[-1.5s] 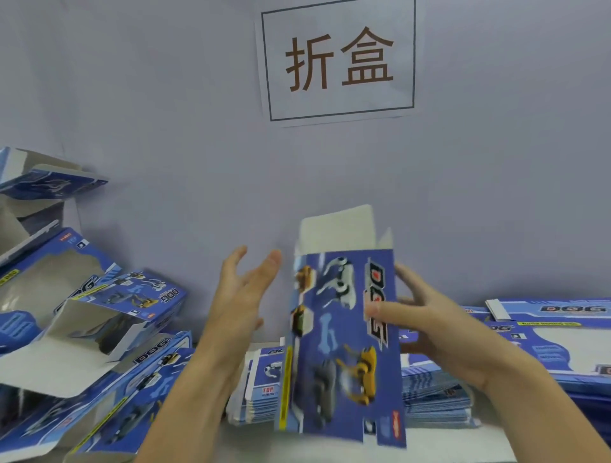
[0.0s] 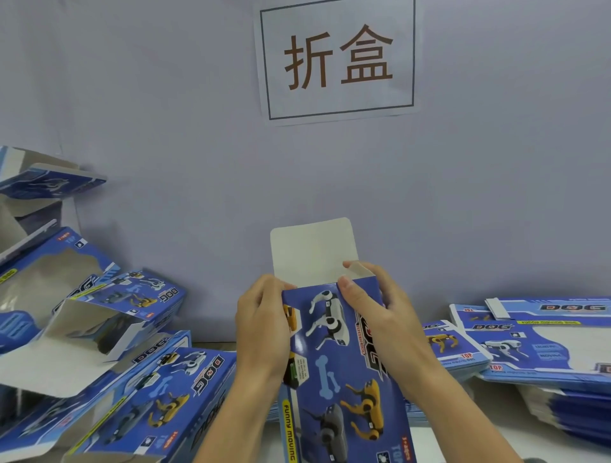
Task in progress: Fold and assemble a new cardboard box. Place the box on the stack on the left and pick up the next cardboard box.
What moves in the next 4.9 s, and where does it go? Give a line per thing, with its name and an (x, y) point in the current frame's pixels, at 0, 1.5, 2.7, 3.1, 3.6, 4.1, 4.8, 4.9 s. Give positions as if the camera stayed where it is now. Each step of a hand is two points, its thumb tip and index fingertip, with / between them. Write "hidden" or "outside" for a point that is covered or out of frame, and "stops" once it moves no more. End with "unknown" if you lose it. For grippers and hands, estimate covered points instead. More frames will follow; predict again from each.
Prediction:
blue robot dog cardboard box: (342, 374) (339, 387) (348, 375) (352, 405) (382, 426) (382, 406) (364, 338) (382, 395)
left hand: (276, 284)/(290, 303) (274, 286)/(284, 290) (286, 278)/(284, 258) (275, 288)/(280, 289) (317, 297)/(317, 282) (316, 282)/(314, 268) (269, 315)/(295, 321) (307, 316)/(321, 328)
right hand: (348, 283)/(341, 265) (368, 281)/(353, 287) (366, 268)/(367, 242) (383, 257)/(328, 307) (362, 290)/(354, 278) (401, 278)/(397, 269) (441, 312)/(435, 303) (430, 317)/(419, 303)

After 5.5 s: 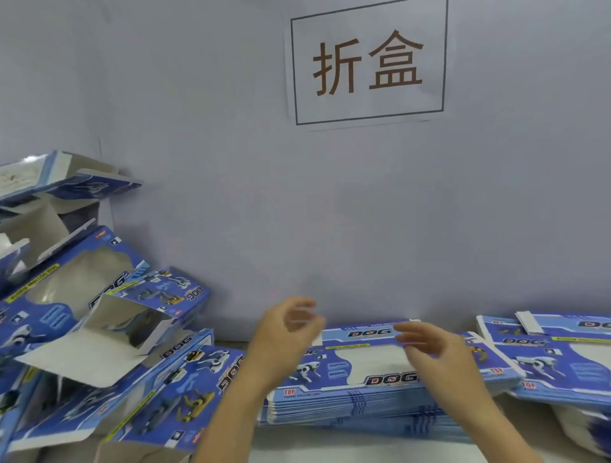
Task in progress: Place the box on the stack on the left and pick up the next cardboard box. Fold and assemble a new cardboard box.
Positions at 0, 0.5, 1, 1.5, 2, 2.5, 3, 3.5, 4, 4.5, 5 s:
blue robot dog cardboard box: (382, 361) (388, 354) (437, 274) (356, 309) (372, 329) (371, 338) (366, 337) (365, 339) (374, 356) (369, 340) (369, 305)
left hand: (326, 317)/(320, 299) (354, 376)/(355, 356) (338, 280)/(315, 234) (333, 283)/(340, 289) (355, 304)/(351, 290) (357, 278)/(351, 277) (353, 305)/(344, 298) (349, 305)/(341, 298) (409, 314)/(356, 224) (311, 276)/(323, 253) (321, 272)/(341, 264)
right hand: (407, 351)/(390, 332) (373, 376)/(368, 360) (473, 261)/(462, 278) (425, 273)/(430, 260) (399, 273)/(411, 227) (398, 282)/(397, 280) (414, 281)/(391, 269) (429, 280)/(427, 270) (421, 293)/(415, 204) (425, 269)/(475, 209) (435, 275)/(417, 252)

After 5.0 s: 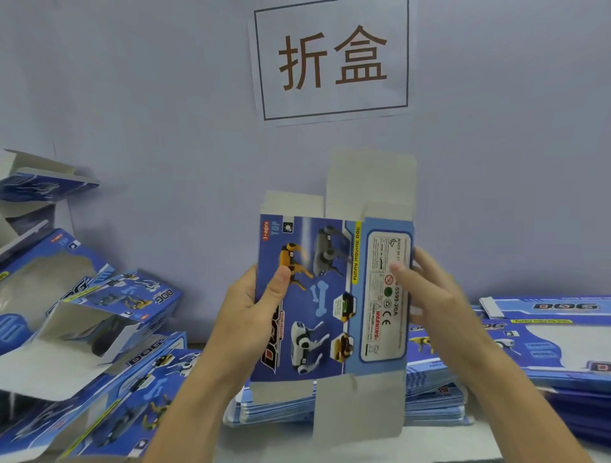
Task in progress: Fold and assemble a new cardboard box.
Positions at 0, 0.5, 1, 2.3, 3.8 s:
blue robot dog cardboard box: (334, 298) (344, 307) (340, 311) (329, 343) (321, 356)
left hand: (285, 268)/(305, 259) (306, 262)/(310, 236) (311, 267)/(324, 266) (311, 262)/(294, 235) (279, 255)/(286, 247)
right hand: (396, 266)/(380, 244) (352, 268)/(356, 237) (360, 276)/(362, 241) (351, 275)/(358, 236) (361, 266)/(347, 243)

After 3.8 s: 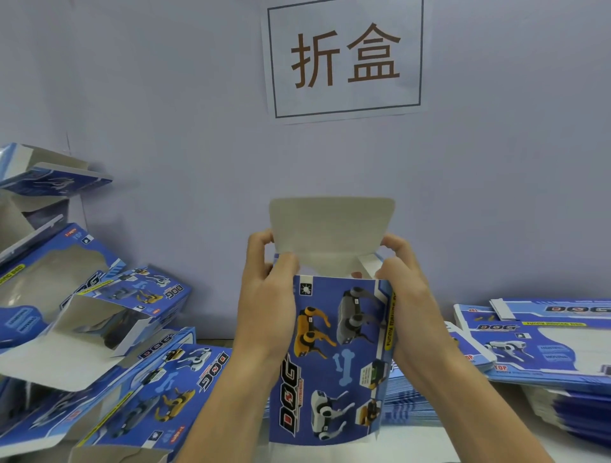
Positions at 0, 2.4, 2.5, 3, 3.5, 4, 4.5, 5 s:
blue robot dog cardboard box: (334, 353) (342, 388) (340, 386) (350, 395) (345, 395) (343, 392) (343, 393) (353, 375)
left hand: (293, 252)/(300, 245) (327, 262)/(326, 254) (335, 267)/(335, 260) (331, 292)/(327, 283) (330, 293)/(328, 285) (327, 294)/(330, 284) (327, 301)/(327, 288) (310, 265)/(327, 278)
right hand: (375, 264)/(361, 241) (370, 273)/(364, 267) (370, 277)/(367, 274) (356, 302)/(349, 298) (364, 291)/(356, 286) (363, 290)/(354, 288) (358, 297)/(353, 289) (386, 281)/(383, 264)

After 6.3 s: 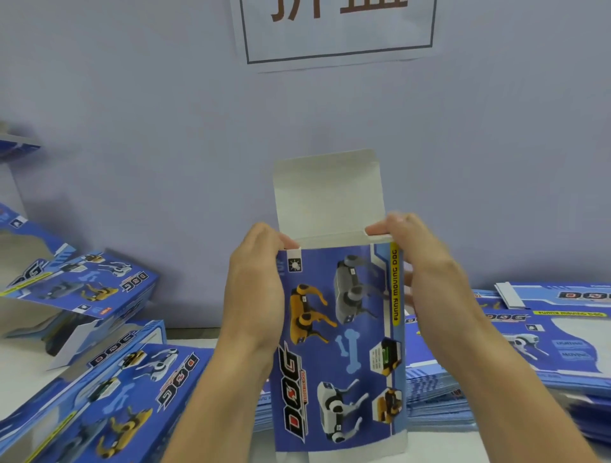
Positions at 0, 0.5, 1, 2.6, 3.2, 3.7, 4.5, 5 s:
blue robot dog cardboard box: (340, 344) (347, 354) (344, 341) (364, 341) (350, 340) (355, 343) (351, 339) (353, 334)
left hand: (280, 235)/(300, 256) (287, 235)/(304, 244) (302, 224)/(305, 227) (327, 213)/(348, 232) (295, 215)/(308, 231) (313, 215)/(326, 225) (346, 240)/(325, 208) (315, 215)/(327, 224)
right hand: (375, 210)/(355, 234) (393, 235)/(373, 233) (383, 228)/(365, 226) (415, 220)/(414, 208) (389, 214)/(364, 227) (390, 240)/(397, 243) (396, 224)/(389, 234) (400, 218)/(389, 233)

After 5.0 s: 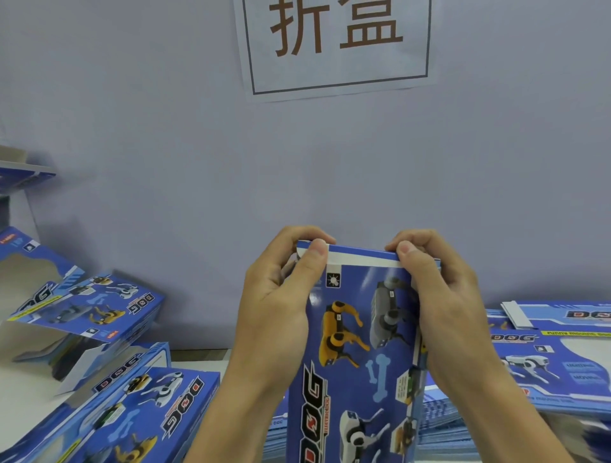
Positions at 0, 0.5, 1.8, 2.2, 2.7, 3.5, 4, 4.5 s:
blue robot dog cardboard box: (359, 361) (363, 364) (359, 364) (354, 363) (350, 363) (328, 355) (272, 297) (263, 267)
left hand: (320, 243)/(332, 251) (322, 259)/(342, 254) (339, 269)/(324, 252) (340, 273)/(323, 249) (348, 265)/(331, 255) (385, 271)/(352, 268) (170, 216)/(204, 263) (155, 283)/(204, 281)
right hand: (402, 244)/(392, 258) (406, 247)/(394, 262) (390, 274)/(400, 261) (385, 273)/(400, 264) (359, 273)/(370, 249) (327, 325)/(361, 214) (320, 267)/(310, 226) (283, 342)/(292, 309)

